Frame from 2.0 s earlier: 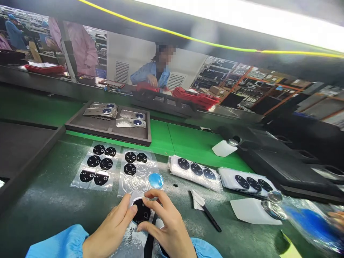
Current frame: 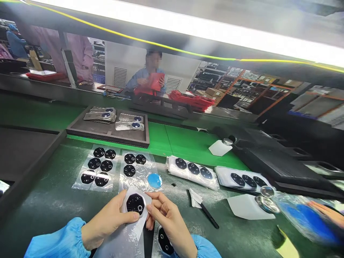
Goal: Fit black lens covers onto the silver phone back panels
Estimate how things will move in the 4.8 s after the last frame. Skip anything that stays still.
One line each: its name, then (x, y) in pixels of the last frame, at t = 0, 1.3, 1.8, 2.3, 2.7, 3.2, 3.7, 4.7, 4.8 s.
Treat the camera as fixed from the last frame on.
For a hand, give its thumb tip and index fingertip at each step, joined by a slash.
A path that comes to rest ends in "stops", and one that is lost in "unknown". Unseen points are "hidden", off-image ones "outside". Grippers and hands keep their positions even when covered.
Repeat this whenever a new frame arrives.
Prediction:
black lens cover: (135, 204) outside outside outside outside outside outside hidden hidden
silver phone back panel: hidden outside outside outside outside (124, 239) outside (143, 217) (147, 212)
black lens cover: (129, 171) (129, 171) (129, 171) (129, 171) (129, 171) (129, 169) (128, 171) (173, 184) (173, 187)
left hand: (142, 214)/(141, 200) outside outside outside outside/(129, 221) (127, 250)/(128, 213) outside/(119, 225) (141, 204)/(147, 190) (143, 203)/(149, 188)

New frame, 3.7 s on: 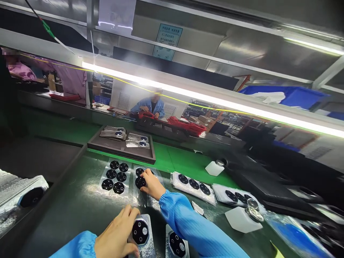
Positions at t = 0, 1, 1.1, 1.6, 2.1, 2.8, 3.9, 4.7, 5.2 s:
silver phone back panel: (142, 242) (168, 206) (170, 203) (166, 197) (167, 199) (167, 199) (167, 201) (169, 204) (169, 204)
black lens cover: (140, 183) (182, 193) (182, 195) (178, 203) (177, 203) (177, 203) (174, 205) (165, 213) (165, 213)
left hand: (137, 253)/(141, 224) (159, 206)/(161, 196) (160, 205)/(163, 195) (157, 203)/(161, 196) (158, 204)/(161, 196) (156, 204)/(161, 195) (159, 206)/(164, 196) (164, 209)/(168, 202) (165, 208)/(169, 202)
right hand: (138, 184)/(139, 176) (185, 199)/(183, 187) (184, 200)/(183, 188) (180, 205)/(179, 194) (179, 205)/(178, 194) (179, 205)/(177, 194) (177, 209)/(175, 196) (169, 218)/(167, 202) (170, 218)/(167, 203)

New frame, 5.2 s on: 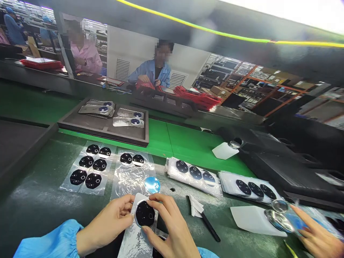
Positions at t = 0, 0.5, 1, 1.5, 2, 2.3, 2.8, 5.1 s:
silver phone back panel: (137, 233) (138, 234) (137, 235) (136, 239) (133, 242) (132, 243) (128, 237) hidden
black lens cover: (145, 214) (145, 214) (145, 215) (143, 217) (141, 217) (142, 218) (137, 209) outside
left hand: (142, 216)/(150, 205) (141, 216)/(150, 203) (139, 213)/(147, 197) (138, 216)/(133, 197) (136, 212)/(133, 196) (138, 210)/(141, 202) (141, 209)/(140, 197) outside
right hand: (150, 223)/(147, 206) (149, 224)/(147, 207) (145, 223)/(147, 207) (140, 227)/(144, 208) (138, 225)/(142, 212) (135, 230)/(143, 209) (148, 210)/(145, 200) unknown

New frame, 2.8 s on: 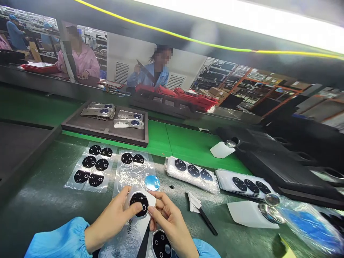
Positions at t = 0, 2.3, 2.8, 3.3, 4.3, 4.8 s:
silver phone back panel: (131, 228) outside outside outside stops
black lens cover: (139, 204) outside outside outside stops
silver phone back panel: (161, 247) (161, 247) outside outside (102, 228) (99, 235)
left hand: (142, 203)/(141, 193) outside unknown

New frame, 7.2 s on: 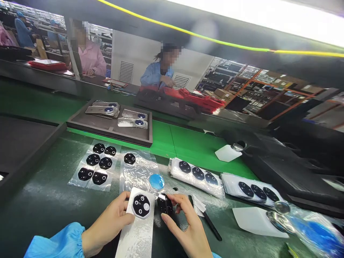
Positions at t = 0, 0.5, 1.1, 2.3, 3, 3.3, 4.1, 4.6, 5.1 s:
silver phone back panel: (137, 226) (137, 226) (137, 226) (135, 229) (134, 230) (134, 230) (131, 234) (130, 237) (129, 239)
black lens cover: (164, 205) (165, 205) (164, 205) (143, 209) (142, 208) (142, 209) (141, 211) (140, 215) (140, 216)
left hand: (137, 220)/(141, 201) (137, 219)/(142, 201) (137, 219)/(142, 200) (138, 222)/(142, 204) (136, 223)/(142, 204) (136, 223)/(142, 204) (136, 212)/(133, 194) (135, 208)/(134, 197) (132, 207)/(133, 194)
right hand: (165, 211)/(165, 197) (164, 210)/(165, 197) (164, 210)/(165, 197) (146, 216)/(145, 199) (146, 217)/(144, 200) (146, 217)/(144, 200) (142, 217)/(142, 201) (137, 222)/(141, 208) (134, 227)/(141, 211)

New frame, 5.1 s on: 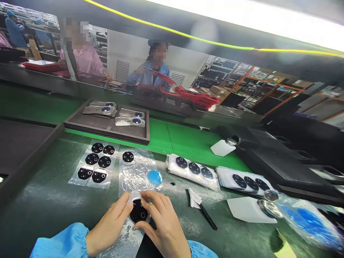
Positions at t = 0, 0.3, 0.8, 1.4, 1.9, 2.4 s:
silver phone back panel: (130, 232) (129, 232) (126, 231) (123, 226) (124, 228) (127, 227)
black lens cover: (139, 211) (139, 210) (137, 207) (134, 201) (135, 203) (139, 204)
left hand: (131, 203)/(133, 191) (137, 207)/(135, 194) (135, 199)/(135, 204) (142, 211)/(137, 198) (141, 209)/(140, 201) (138, 205)/(143, 194)
right hand: (134, 221)/(140, 205) (135, 218)/(140, 205) (138, 215)/(142, 195) (148, 201)/(143, 192) (147, 199)/(143, 193) (144, 209)/(142, 196)

